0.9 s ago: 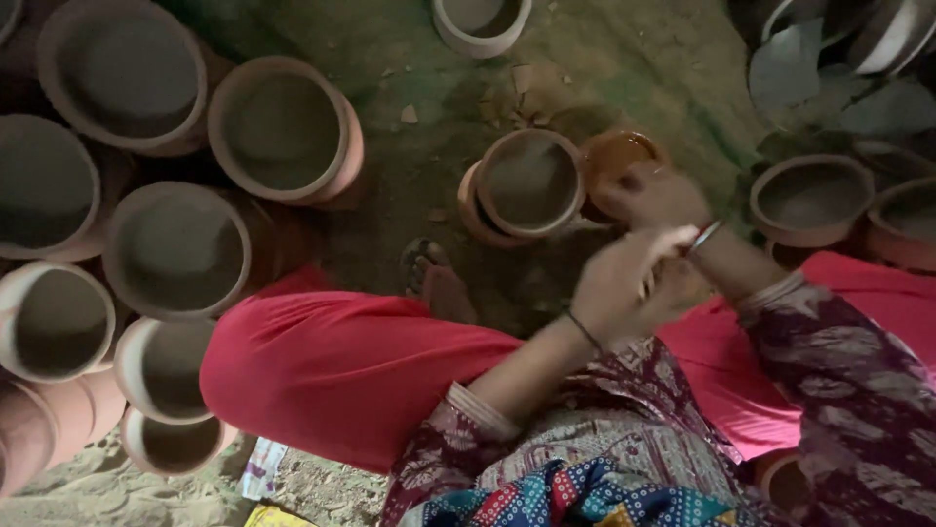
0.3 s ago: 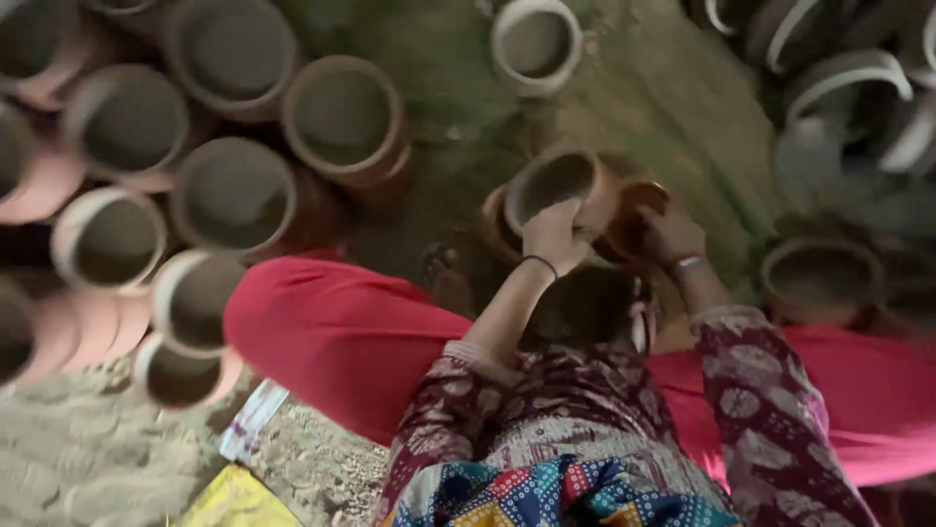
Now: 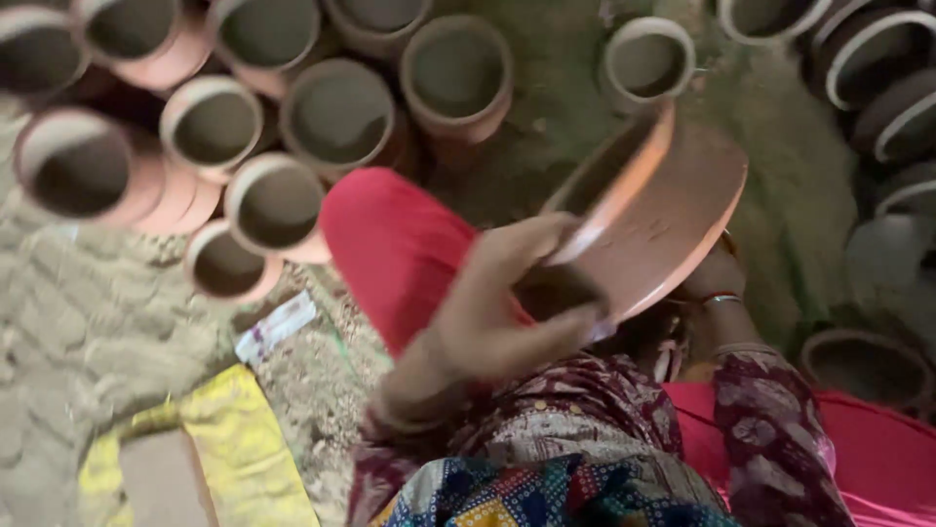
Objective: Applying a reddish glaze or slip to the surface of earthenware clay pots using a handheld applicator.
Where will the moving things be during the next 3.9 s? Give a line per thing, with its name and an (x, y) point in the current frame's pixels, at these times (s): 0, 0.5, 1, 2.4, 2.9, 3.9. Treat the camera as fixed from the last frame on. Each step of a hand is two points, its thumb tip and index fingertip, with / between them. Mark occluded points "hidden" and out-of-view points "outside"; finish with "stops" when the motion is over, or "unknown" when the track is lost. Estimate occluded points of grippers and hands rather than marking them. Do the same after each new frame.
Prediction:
reddish slip-coated clay pot: (646, 217) (176, 144) (199, 93) hidden hidden (228, 98)
pale clay pot: (648, 64) (648, 64) (648, 64) (648, 81) (654, 125) (635, 183)
slip-soaked applicator cloth: (695, 260) (689, 244) (712, 260) (724, 263) (724, 266) (762, 246)
left hand: (594, 325)/(587, 264) (250, 175)/(210, 158) (259, 134)/(244, 121) (626, 118)/(634, 109) (687, 81)/(677, 95) (590, 160)/(611, 154)
right hand: (674, 263)/(682, 232) (698, 256)/(698, 224) (717, 272)/(725, 235) (710, 285)/(710, 257) (708, 278)/(716, 255) (747, 254)/(774, 228)

